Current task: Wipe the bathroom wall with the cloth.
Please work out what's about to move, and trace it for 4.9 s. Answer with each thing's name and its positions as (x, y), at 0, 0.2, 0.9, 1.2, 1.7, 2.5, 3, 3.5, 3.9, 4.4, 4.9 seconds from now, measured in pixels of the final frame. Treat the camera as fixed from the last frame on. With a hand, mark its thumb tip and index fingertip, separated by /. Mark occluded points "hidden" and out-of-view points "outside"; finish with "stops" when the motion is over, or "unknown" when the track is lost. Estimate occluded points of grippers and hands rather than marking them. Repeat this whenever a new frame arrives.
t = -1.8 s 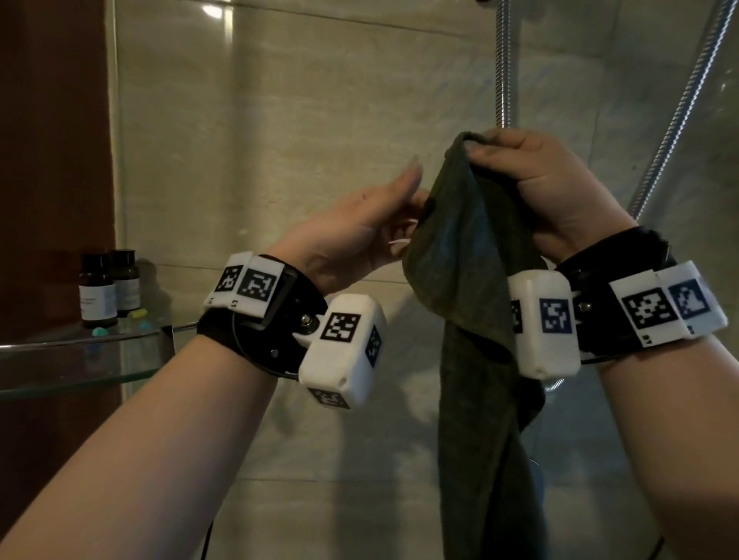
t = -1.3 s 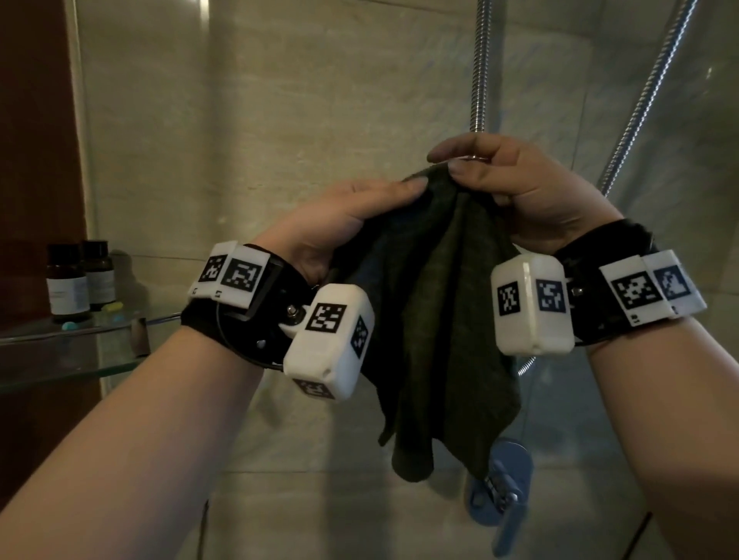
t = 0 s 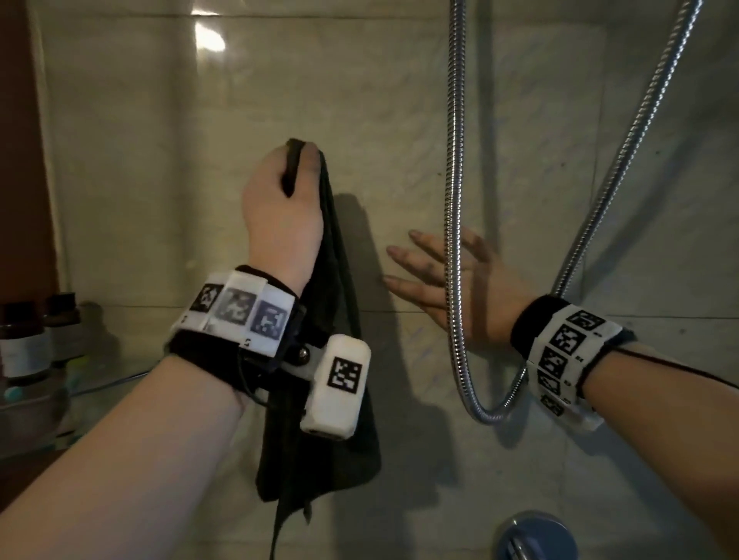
dark green cloth: (329, 318) (343, 312) (408, 356) (408, 349) (396, 335) (393, 348) (387, 324) (393, 322) (353, 362) (359, 320) (401, 325)
left hand: (311, 145)/(316, 181) (358, 177)/(338, 155) (401, 231)/(373, 188) (406, 230)/(392, 184) (380, 223)/(386, 177) (385, 236)/(409, 193) (403, 212)/(426, 172) (402, 214)/(423, 177) (375, 198)/(381, 153) (357, 203)/(369, 159) (408, 196)/(422, 179)
right hand: (420, 298)/(388, 270) (420, 296)/(391, 270) (476, 293)/(460, 252) (461, 297)/(458, 256) (459, 298)/(458, 262) (465, 300)/(462, 259) (465, 301)/(463, 255) (463, 305)/(462, 261) (463, 305)/(460, 261) (464, 306)/(460, 269) (466, 306)/(461, 258)

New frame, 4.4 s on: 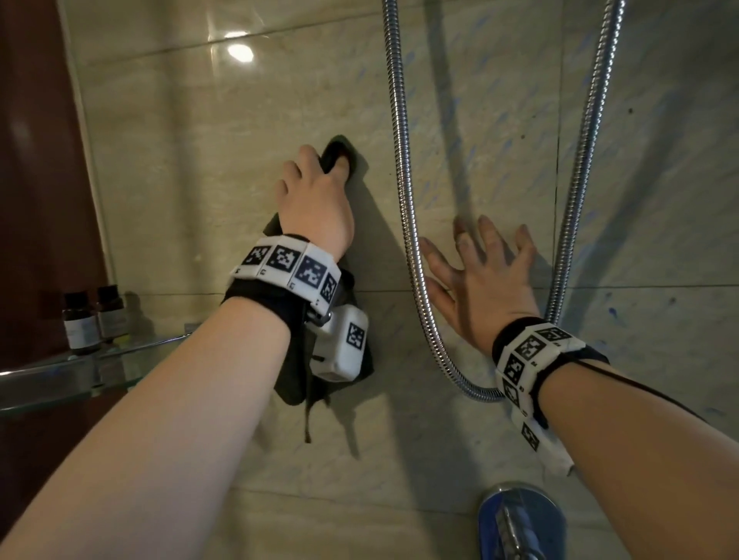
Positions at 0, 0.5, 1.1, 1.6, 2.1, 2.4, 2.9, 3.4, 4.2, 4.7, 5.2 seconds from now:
dark green cloth: (335, 300) (373, 304) (332, 305) (321, 295) (327, 270) (313, 274) (319, 249) (344, 245) (342, 238) (305, 241) (343, 192)
left hand: (323, 195)/(335, 153) (369, 184)/(386, 166) (373, 152)/(382, 131) (337, 144)/(343, 99) (301, 151)/(308, 115) (330, 120)/(328, 81) (308, 127)/(320, 92) (335, 124)/(355, 84) (340, 124)/(348, 101) (309, 81)/(298, 40) (356, 86)/(372, 41)
right hand: (432, 284)/(434, 249) (434, 284)/(433, 239) (435, 281)/(428, 243) (432, 280)/(434, 246) (434, 277)/(433, 234) (432, 279)/(432, 241) (433, 284)/(433, 240) (434, 289)/(433, 242) (432, 282)/(434, 248) (437, 287)/(432, 255) (440, 293)/(429, 244)

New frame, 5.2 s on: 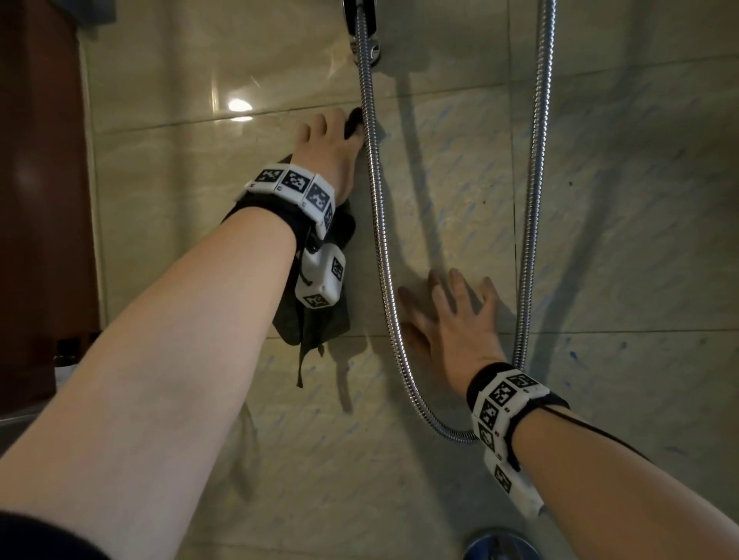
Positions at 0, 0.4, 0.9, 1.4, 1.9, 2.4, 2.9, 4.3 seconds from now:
dark green cloth: (329, 245) (309, 282) (338, 263) (337, 352) (343, 401) (351, 402) (372, 399) (368, 381)
left hand: (341, 158)/(355, 122) (348, 147)/(356, 114) (333, 178)/(364, 148) (344, 261)/(375, 233) (353, 313)/(385, 284) (355, 320)/(385, 286) (368, 307)/(367, 265) (385, 276)/(389, 271)
right hand: (418, 337)/(407, 292) (424, 350)/(410, 292) (412, 337)/(415, 304) (406, 326)/(404, 280) (425, 323)/(424, 289) (429, 314)/(448, 274) (432, 315)/(446, 276) (435, 317)/(447, 281)

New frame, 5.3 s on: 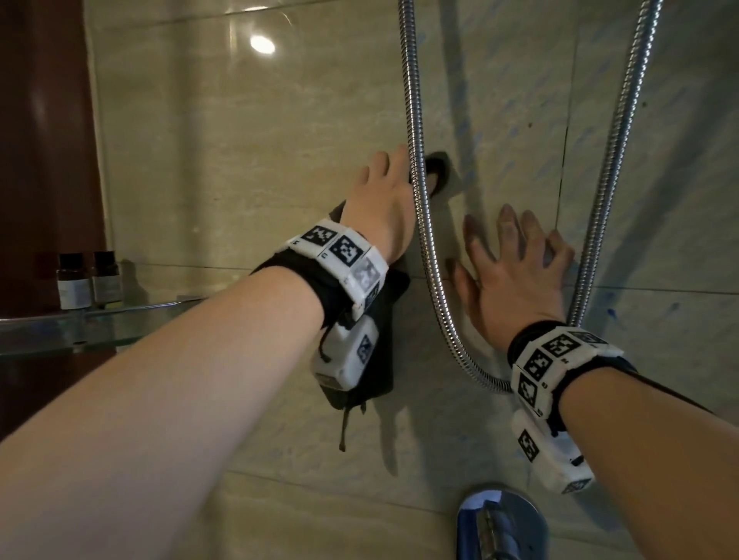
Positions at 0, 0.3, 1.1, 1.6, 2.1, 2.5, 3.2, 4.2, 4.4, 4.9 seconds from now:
dark green cloth: (379, 314) (359, 307) (357, 300) (397, 296) (356, 265) (385, 283) (393, 268) (379, 260) (370, 247) (382, 256)
left hand: (410, 188)/(423, 164) (376, 203)/(383, 207) (381, 187)/(380, 194) (417, 190)/(450, 151) (370, 157)/(374, 137) (399, 157)/(415, 128) (408, 165)/(438, 112) (395, 138)/(412, 92) (379, 132)/(386, 96) (405, 142)/(425, 85)

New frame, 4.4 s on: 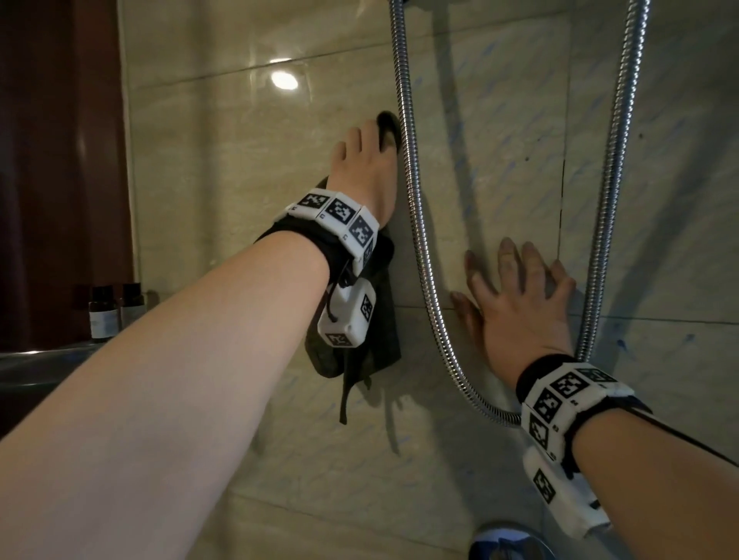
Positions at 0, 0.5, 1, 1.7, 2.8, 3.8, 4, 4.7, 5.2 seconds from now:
dark green cloth: (375, 277) (386, 286) (361, 265) (343, 273) (362, 251) (385, 332) (388, 361) (433, 416) (422, 384)
left hand: (381, 169)/(388, 135) (406, 178)/(424, 125) (394, 109)/(404, 74) (383, 123)/(391, 88) (416, 87)/(440, 45) (413, 231)/(443, 195) (416, 265)/(454, 234) (418, 259)/(433, 257) (384, 235)/(406, 236)
right hand: (466, 292)/(477, 259) (465, 292)/(477, 260) (464, 290)/(475, 256) (466, 293)/(475, 256) (463, 293)/(474, 259) (467, 296)/(479, 261) (467, 295)/(479, 275) (459, 289)/(428, 243) (440, 289)/(424, 296)

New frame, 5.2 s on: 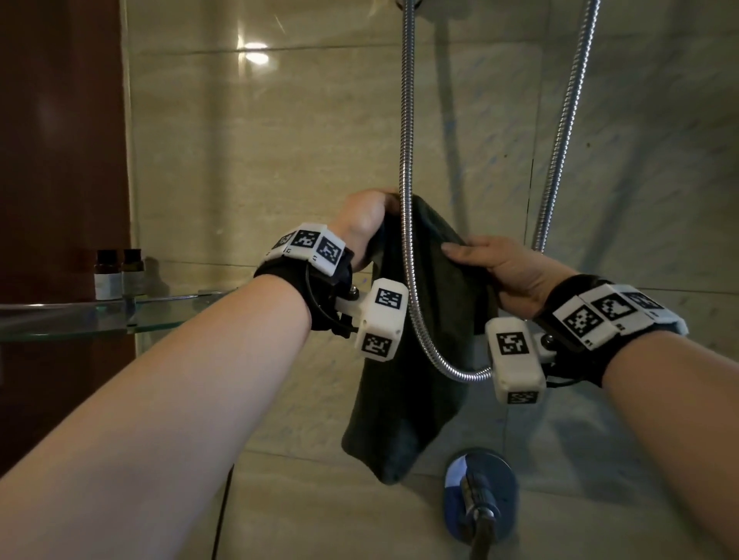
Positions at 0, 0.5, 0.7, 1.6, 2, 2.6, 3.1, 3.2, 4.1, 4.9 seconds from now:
dark green cloth: (425, 329) (465, 306) (484, 296) (481, 331) (472, 345) (477, 331) (479, 329) (480, 332) (472, 336) (475, 330)
left hand: (395, 210)/(415, 210) (436, 231)/(440, 237) (427, 197)/(433, 190) (420, 186)/(413, 142) stops
right hand: (444, 253)/(427, 260) (484, 181)/(467, 178) (525, 159)/(511, 157) (453, 265)/(444, 215) (468, 270)/(468, 216) (466, 256)/(473, 201) (466, 258)/(474, 200) (469, 265)/(481, 207) (469, 257)/(478, 201) (472, 254)/(482, 196)

